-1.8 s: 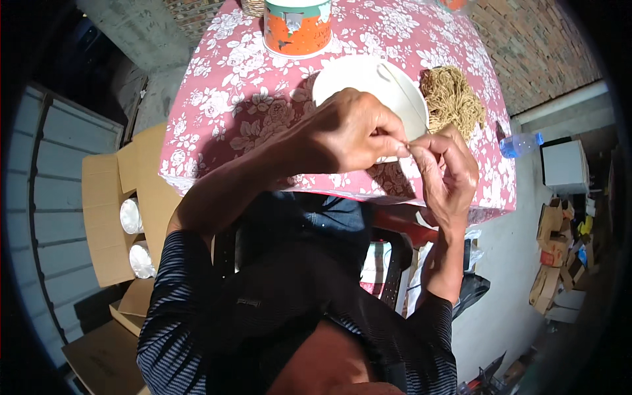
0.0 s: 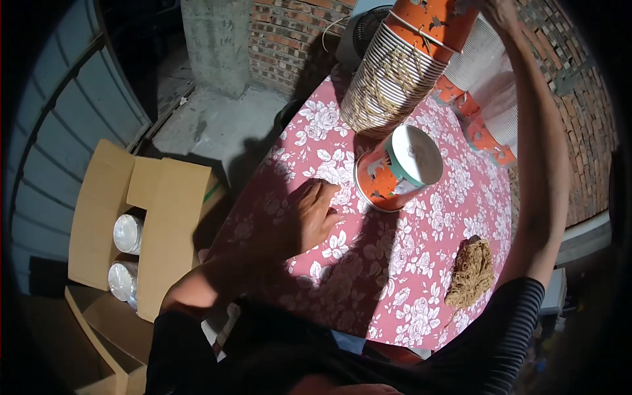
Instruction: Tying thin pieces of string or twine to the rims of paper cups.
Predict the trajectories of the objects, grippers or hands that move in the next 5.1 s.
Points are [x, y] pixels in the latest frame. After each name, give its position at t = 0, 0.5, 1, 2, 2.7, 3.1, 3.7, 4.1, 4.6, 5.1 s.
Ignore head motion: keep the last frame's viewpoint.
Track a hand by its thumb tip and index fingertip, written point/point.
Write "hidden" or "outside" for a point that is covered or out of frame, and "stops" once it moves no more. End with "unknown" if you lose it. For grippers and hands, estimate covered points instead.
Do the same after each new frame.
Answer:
orange Halloween paper bucket: [397, 170] [397, 170] [406, 176] [484, 263] [422, 259] [427, 271] stops
orange Halloween paper bucket: hidden hidden hidden [447, 246] [409, 193] stops
piece of tan twine: hidden hidden hidden hidden hidden hidden hidden [444, 313] [418, 342] [380, 351]
left hand: [338, 216]/[337, 189] [324, 202]/[320, 191] [359, 195]/[356, 185] [431, 238]/[428, 235] [402, 226]/[404, 201] [409, 307]/[417, 304] [417, 317]/[428, 313] [409, 349]/[419, 339] [428, 336]/[422, 334] [417, 337]/[412, 338]
right hand: outside [449, 72]/[455, 59] [428, 193]/[432, 188] [505, 295]/[505, 290] [425, 303]/[417, 302] [410, 325]/[403, 327] [455, 285]/[454, 289] [439, 323]/[437, 323] [410, 351]/[412, 351] [357, 370]/[359, 367]

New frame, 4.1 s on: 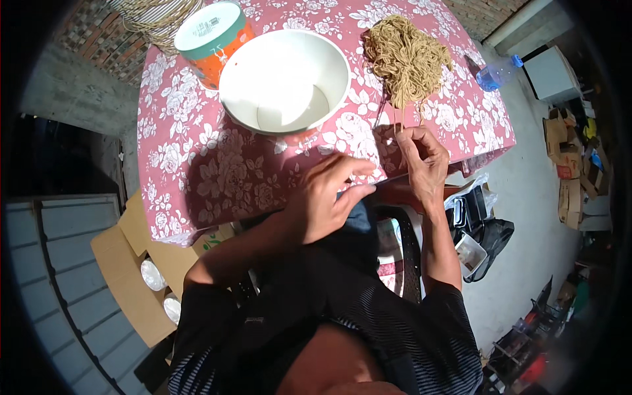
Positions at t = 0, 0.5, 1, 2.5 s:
piece of tan twine: [399, 118] [383, 173] [348, 209] [334, 230]
left hand: [366, 187]/[368, 168] [387, 158]/[385, 160] [357, 167]/[362, 171] [317, 127]/[316, 101]
right hand: [401, 135]/[401, 136] [381, 190]/[384, 188] [358, 244]/[356, 240] [363, 151]/[356, 142]

